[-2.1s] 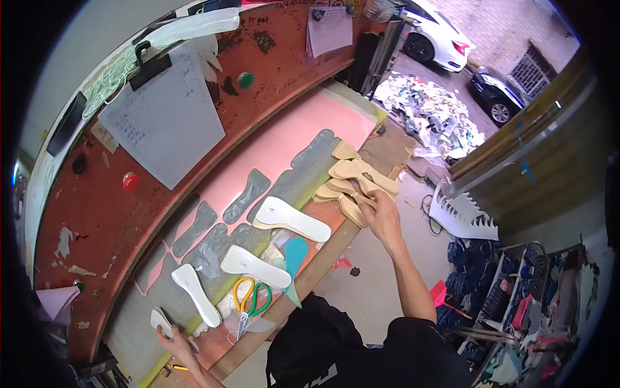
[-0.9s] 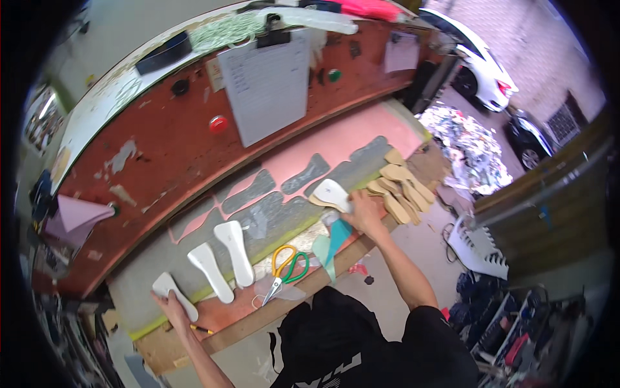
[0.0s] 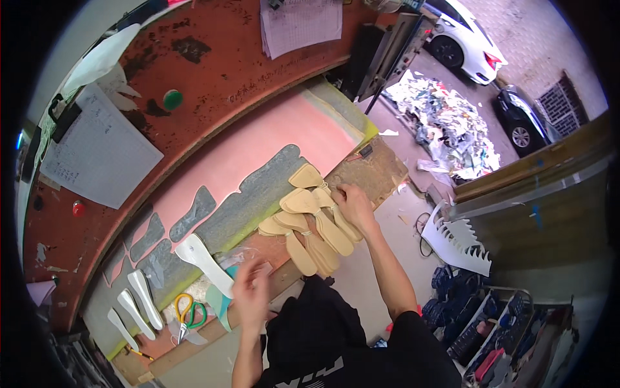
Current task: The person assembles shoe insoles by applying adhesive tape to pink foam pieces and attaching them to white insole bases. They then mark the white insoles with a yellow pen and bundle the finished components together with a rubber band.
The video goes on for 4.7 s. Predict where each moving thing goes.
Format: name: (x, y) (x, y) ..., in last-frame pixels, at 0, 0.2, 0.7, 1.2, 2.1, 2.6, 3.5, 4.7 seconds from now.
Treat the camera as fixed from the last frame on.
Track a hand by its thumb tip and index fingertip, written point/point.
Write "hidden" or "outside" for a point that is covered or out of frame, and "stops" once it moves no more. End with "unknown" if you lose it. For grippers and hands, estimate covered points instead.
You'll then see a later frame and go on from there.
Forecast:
bundle of tan insoles: (290, 242) (290, 242) (293, 244) (270, 286) outside outside (118, 383) (127, 369)
thin bundle of tan insoles: (318, 183) (316, 182) (349, 170) (345, 176) stops
pale rubber band: hidden hidden (290, 234) (269, 282) outside outside (125, 373) (139, 366)
left hand: (261, 271)/(260, 261) (319, 256)/(318, 245) (295, 246)/(269, 232) (277, 289)/(259, 274) outside/(186, 381) outside/(145, 387) (118, 383)/(116, 376) (128, 371)/(126, 363)
right hand: (336, 194)/(340, 188) (326, 191)/(328, 186) (346, 195)/(346, 187) (280, 279)/(271, 274) outside outside (126, 383)/(118, 366) (136, 373)/(138, 372)

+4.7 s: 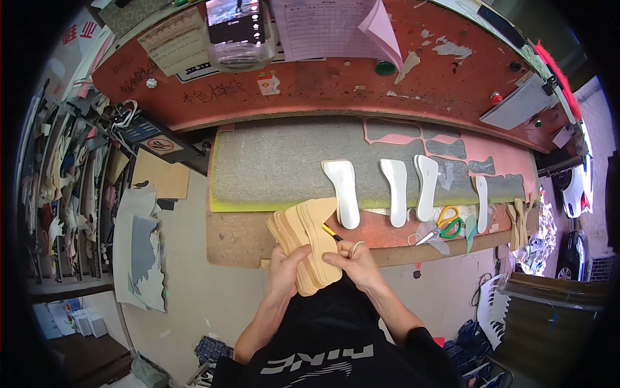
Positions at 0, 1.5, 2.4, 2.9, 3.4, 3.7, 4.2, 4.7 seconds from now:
bundle of tan insoles: (308, 244) (299, 234) (307, 251) (333, 260) (335, 286) (348, 274) (367, 286) (438, 265)
tan insole piece: hidden (359, 197) (345, 189) stops
pale rubber band: (356, 248) (401, 220) (372, 255) (360, 263) (378, 265) (334, 302) (403, 276) (465, 252)
left hand: (310, 247)/(311, 234) (299, 224)/(311, 223) (319, 257)/(324, 246) (344, 274)/(345, 272) (337, 306)/(339, 306) (345, 293)/(351, 291) (364, 305)/(364, 303) (436, 278)/(437, 274)
right hand: (325, 256)/(325, 255) (372, 218)/(373, 207) (356, 247)/(345, 236) (339, 252)/(364, 228) (367, 274)/(357, 232) (331, 332)/(313, 317) (393, 288)/(387, 267) (462, 262)/(457, 237)

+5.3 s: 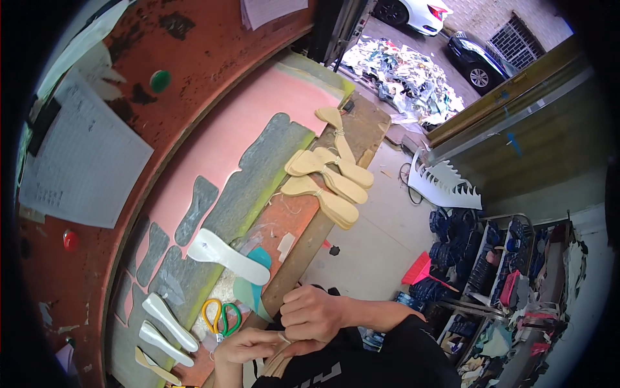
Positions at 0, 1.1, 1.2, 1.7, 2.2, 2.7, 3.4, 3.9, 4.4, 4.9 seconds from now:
bundle of tan insoles: (279, 357) (294, 227) stops
bundle of tan insoles: (323, 200) (238, 288) (231, 311) (206, 387) outside outside outside outside (192, 387) (179, 372)
pale rubber band: hidden (238, 284) (229, 306) outside outside outside outside outside (220, 378) (212, 350)
left hand: (272, 349)/(288, 336) (248, 288)/(220, 265) (236, 307)/(214, 288) (219, 387)/(203, 368) outside outside outside outside (196, 385)/(191, 376) (182, 371)/(178, 361)
right hand: (284, 347)/(307, 328) (250, 289)/(241, 278) (239, 311)/(230, 304) (203, 385)/(207, 387) outside outside/(157, 382) outside outside (205, 382)/(203, 375) (198, 354)/(198, 356)

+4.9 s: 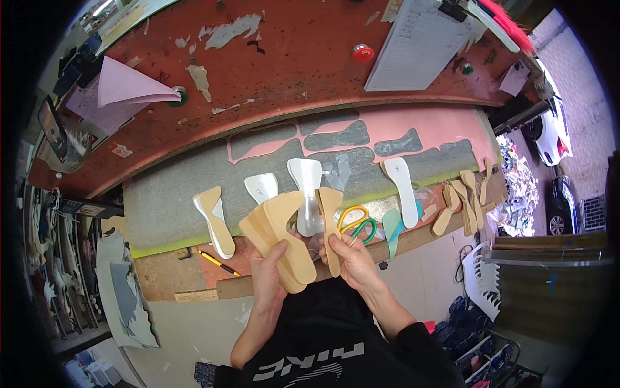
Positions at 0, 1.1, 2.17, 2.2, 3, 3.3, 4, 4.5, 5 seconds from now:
bundle of tan insoles: (279, 241) (245, 251) (252, 254) (251, 254) (226, 246) (220, 249) (252, 242) (269, 239) (270, 239)
tan insole piece: (331, 228) (252, 192) stops
few tan insole pieces: hidden hidden (261, 244) (262, 244) (271, 216) (267, 211) (248, 191) stops
pale rubber band: (353, 242) (294, 241) (291, 240) (290, 240) (310, 215) (302, 208) (309, 219) (314, 228) (319, 232)
left hand: (283, 243)/(283, 230) (249, 251)/(246, 242) (248, 244)/(254, 239) (247, 243)/(252, 240) (227, 240)/(235, 230) (214, 244)/(222, 234) (247, 240)/(253, 232) (268, 240)/(272, 231) (277, 240)/(277, 237)
right hand: (329, 237)/(320, 240) (268, 256)/(269, 237) (278, 247)/(269, 245) (277, 247)/(269, 245) (285, 222)/(283, 217) (281, 216)/(280, 213) (275, 239)/(273, 224) (288, 241)/(290, 233) (294, 244)/(293, 238)

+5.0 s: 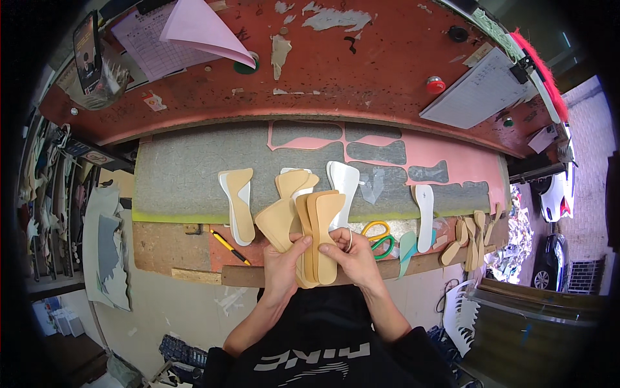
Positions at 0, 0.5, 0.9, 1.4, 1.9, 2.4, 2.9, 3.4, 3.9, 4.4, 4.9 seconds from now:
bundle of tan insoles: (298, 236) (289, 240) (292, 237) (285, 237) (288, 233) (276, 238) (283, 238) (302, 238) (322, 223) (305, 240) (298, 267)
small stack of tan insole pieces: (324, 234) (337, 235) (336, 226) (336, 232) (332, 236) (359, 201) (346, 192) stops
pale rubber band: (349, 240) (356, 236) (361, 234) (360, 238) (358, 243) (385, 213) (374, 218) (355, 238) (372, 230) (383, 231) (333, 265)
left hand: (306, 238)/(306, 235) (294, 234)/(299, 230) (299, 234)/(303, 236) (297, 238)/(299, 234) (312, 240)/(312, 232) (280, 235)/(291, 225) (291, 238)/(295, 229) (302, 240)/(306, 229) (316, 220)/(319, 226) (306, 234)/(320, 233) (299, 286)/(300, 296)
right hand: (322, 246)/(321, 239) (345, 238)/(343, 230) (332, 244)/(334, 237) (339, 241)/(339, 236) (330, 248)/(329, 242) (360, 209)/(361, 200) (338, 224)/(348, 207) (323, 246)/(322, 232) (346, 233)/(347, 226) (347, 245)/(350, 236) (313, 284)/(319, 233)

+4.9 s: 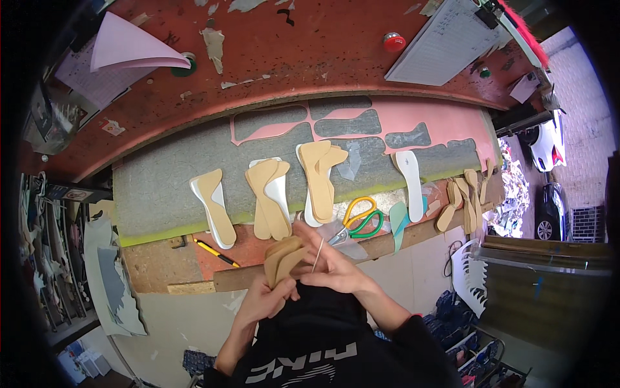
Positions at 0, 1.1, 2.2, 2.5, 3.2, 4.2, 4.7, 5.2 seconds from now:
bundle of tan insoles: (284, 262) (267, 306) (407, 273) (464, 233) (453, 192) (464, 199) (464, 199) hidden
bundle of tan insoles: (468, 204) (468, 204) (468, 204) (468, 204) (468, 204) (476, 202) (493, 230) (479, 209)
thin bundle of tan insoles: (486, 181) (486, 181) (486, 181) (486, 181) (494, 176) (503, 181) (503, 181) hidden
pale rubber band: (318, 254) (286, 286) (434, 263) (464, 232) hidden hidden hidden hidden
left hand: (289, 281)/(293, 291) (270, 300)/(285, 303) (386, 268)/(377, 283) (449, 240)/(445, 254) (450, 211)/(447, 204) (481, 205)/(469, 189) (482, 241)/(488, 218) (485, 237)/(482, 235)
right hand: (301, 277)/(298, 223) (272, 289)/(268, 258) (429, 270)/(425, 230) (467, 230)/(465, 227) (483, 193)/(482, 190) (479, 206)/(480, 194) (514, 215)/(513, 211) (515, 180)/(510, 178)

